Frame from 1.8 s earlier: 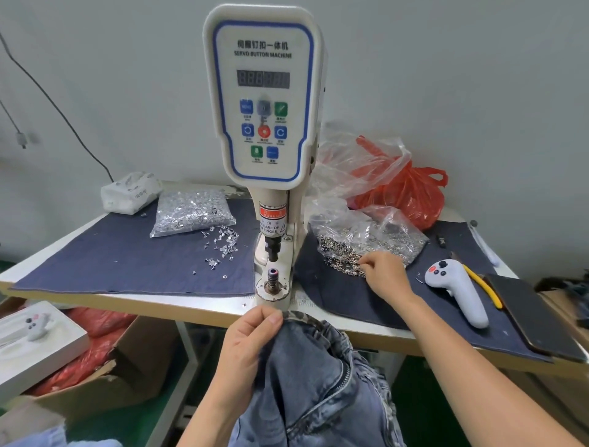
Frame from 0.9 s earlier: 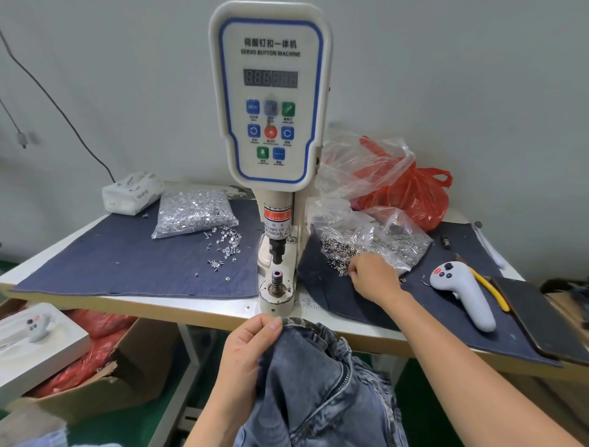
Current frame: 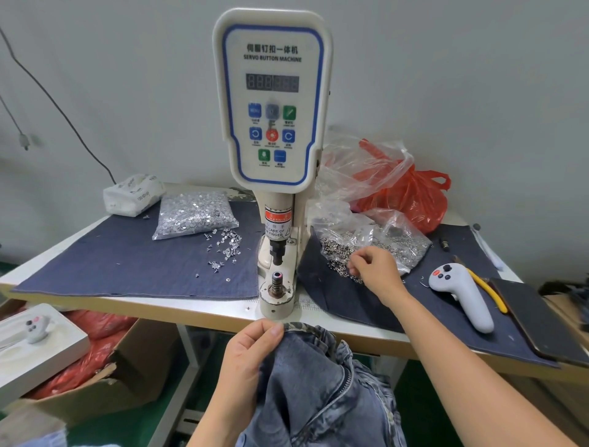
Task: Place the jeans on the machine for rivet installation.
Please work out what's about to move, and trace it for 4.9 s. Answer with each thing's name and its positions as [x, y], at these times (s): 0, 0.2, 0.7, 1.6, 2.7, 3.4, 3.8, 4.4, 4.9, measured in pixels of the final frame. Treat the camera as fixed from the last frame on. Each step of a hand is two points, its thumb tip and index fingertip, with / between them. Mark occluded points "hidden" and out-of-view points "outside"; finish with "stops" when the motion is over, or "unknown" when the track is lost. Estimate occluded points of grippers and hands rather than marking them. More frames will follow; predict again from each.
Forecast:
blue denim jeans: [315, 393] [316, 394] [317, 397] [316, 401] [318, 401] [315, 405] [314, 405] [302, 402] [301, 370]
small metal rivet: [351, 261] [335, 253] [294, 263] [283, 267] [278, 268] [279, 267] [279, 264] hidden hidden
left hand: [284, 329]/[292, 341] [285, 329]/[291, 342] [293, 332]/[293, 341] [285, 333]/[291, 346] [287, 335]/[293, 347] [290, 333]/[293, 350] [285, 336]/[290, 349] [281, 330]/[283, 344] [243, 268]/[248, 272]
right hand: [355, 259]/[349, 265] [336, 255]/[335, 252] [295, 269]/[290, 264] [287, 275]/[281, 267] [273, 273]/[281, 269] [278, 271]/[279, 270] [283, 267]/[281, 265] [271, 341]/[279, 348] [282, 306]/[278, 313]

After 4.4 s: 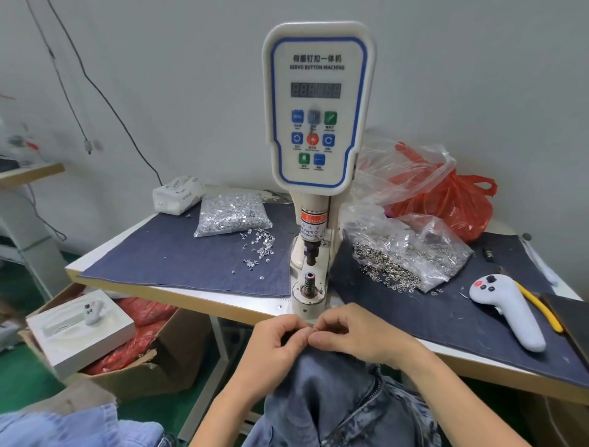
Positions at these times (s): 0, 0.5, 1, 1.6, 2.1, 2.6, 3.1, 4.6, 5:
blue denim jeans: [333, 401] [332, 370] [335, 363] [332, 368] [333, 372] [334, 373] [333, 375] [334, 380] [333, 380]
small silver washer: hidden hidden hidden [249, 250] [255, 262] [262, 274] [270, 288] [312, 272] [312, 273]
left hand: [314, 329]/[315, 343] [278, 267]/[282, 271] [246, 255]/[252, 254] [247, 255]/[247, 250] [303, 265]/[281, 254] [271, 271]/[274, 269] [267, 282]/[269, 287] [312, 270]/[312, 271] [313, 272]/[313, 274]
right hand: [303, 339]/[311, 346] [315, 306]/[311, 313] [312, 316]/[314, 321] stops

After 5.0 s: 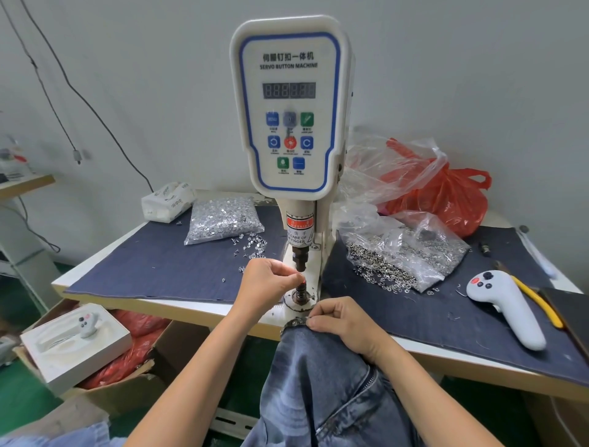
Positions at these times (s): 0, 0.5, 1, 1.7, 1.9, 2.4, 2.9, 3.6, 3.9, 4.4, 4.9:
blue denim jeans: [327, 391] [327, 391] [329, 416] [312, 364] [312, 356] [312, 358] [314, 358] [317, 379] [326, 413] [342, 416] [331, 398]
left hand: [304, 277]/[304, 280] [301, 315]/[306, 314] [320, 355]/[320, 355] [293, 282]/[302, 284] [289, 280]/[295, 284] [289, 280]/[282, 288] [291, 281]/[279, 291] [299, 302]/[296, 315] [329, 306]/[323, 323] [331, 327]/[321, 357] [315, 327]/[308, 357]
right hand: [303, 323]/[307, 329] [303, 323]/[304, 326] [320, 356]/[328, 354] [320, 281]/[315, 288] [319, 278]/[316, 277] [322, 282]/[319, 286] [323, 284]/[324, 291] [326, 299]/[331, 318] [326, 307]/[323, 319] [392, 280]/[389, 290] [370, 269]/[369, 274]

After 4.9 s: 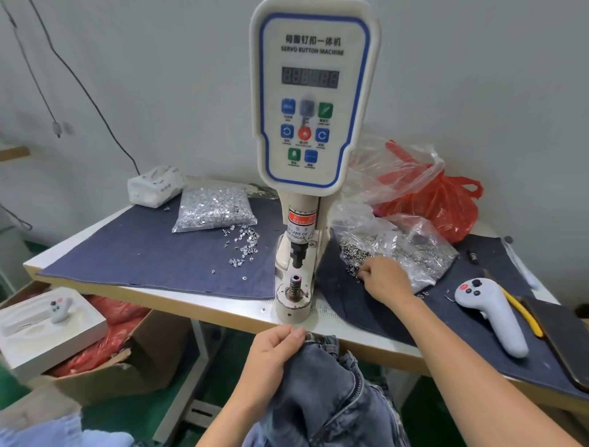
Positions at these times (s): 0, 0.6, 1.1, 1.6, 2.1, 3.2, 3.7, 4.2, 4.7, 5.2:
blue denim jeans: [322, 398] [325, 403] [326, 404] [327, 408] [329, 413] [329, 418] [329, 417] [327, 416] [317, 408] [319, 390]
small metal rivet: hidden [359, 278] [346, 265] [306, 272] [301, 268] [298, 268] [297, 268] [299, 268] hidden hidden
left hand: [310, 325]/[299, 355] [313, 331]/[304, 360] [315, 334]/[303, 365] [310, 344]/[298, 374] [312, 344]/[302, 371] [312, 346]/[298, 376] [316, 342]/[299, 377] [314, 340]/[296, 372] [311, 314]/[309, 330] [219, 260]/[224, 267]
right hand: [363, 269]/[362, 274] [361, 276]/[358, 279] [351, 260]/[346, 262] [306, 272]/[306, 271] [301, 272]/[311, 263] [298, 271]/[299, 273] [300, 271]/[300, 271] [308, 267]/[306, 264] [309, 322]/[306, 328] [321, 325]/[328, 330]

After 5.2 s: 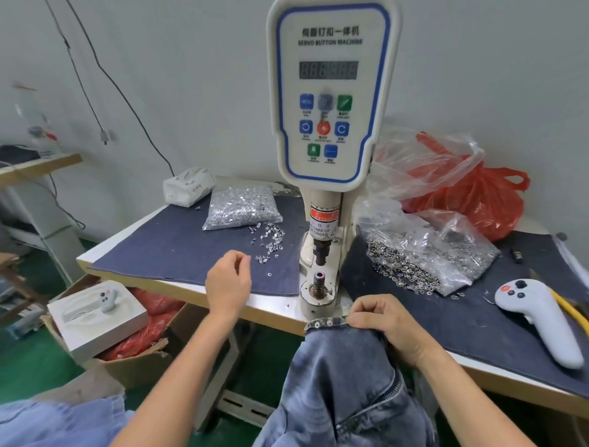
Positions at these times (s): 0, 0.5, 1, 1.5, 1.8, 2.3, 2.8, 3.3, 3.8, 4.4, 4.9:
blue denim jeans: [342, 389] [342, 385] [344, 382] [344, 383] [344, 382] [345, 383] [345, 384] [345, 385] [344, 387] [345, 413] [331, 434]
small silver washer: hidden hidden [269, 257] [262, 255] [306, 258] [318, 268] [319, 269] [321, 270] hidden hidden hidden
left hand: [245, 257]/[249, 263] [261, 252]/[268, 253] [265, 256]/[268, 257] [260, 253]/[260, 254] [304, 256]/[305, 256] [316, 267]/[318, 271] [322, 270]/[322, 274] [324, 270]/[322, 274] [294, 268]/[300, 270] [355, 346]/[344, 356] [343, 348]/[337, 357]
right hand: [345, 323]/[352, 328] [339, 319]/[350, 326] [341, 320]/[351, 326] [341, 320]/[349, 326] [342, 321]/[350, 326] [341, 320]/[351, 326] [340, 320]/[351, 327] [342, 321]/[350, 326] [343, 322]/[348, 327] [354, 330]/[348, 310] [356, 375]/[354, 381]

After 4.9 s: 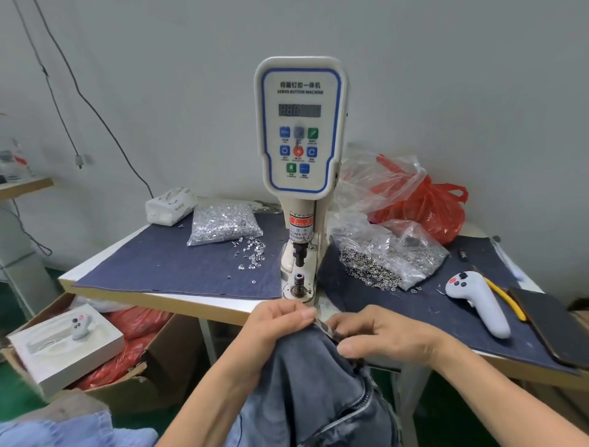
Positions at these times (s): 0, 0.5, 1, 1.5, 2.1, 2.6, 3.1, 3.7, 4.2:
blue denim jeans: [315, 392] [305, 345] [305, 345] [307, 349] [308, 352] [307, 352] [307, 356] [308, 357] [325, 399]
left hand: [321, 319]/[316, 330] [293, 280]/[295, 280] [292, 277]/[297, 279] [289, 276]/[293, 287] [291, 272]/[295, 290] [292, 273]/[292, 290] [292, 272]/[292, 291] [291, 271]/[294, 289] [327, 319]/[324, 326]
right hand: [332, 344]/[331, 355] [307, 274]/[308, 283] [309, 273]/[301, 280] [315, 276]/[317, 284] [313, 275]/[311, 284] [313, 274]/[317, 285] [313, 275]/[315, 285] [314, 273]/[317, 284] [330, 321]/[327, 316]

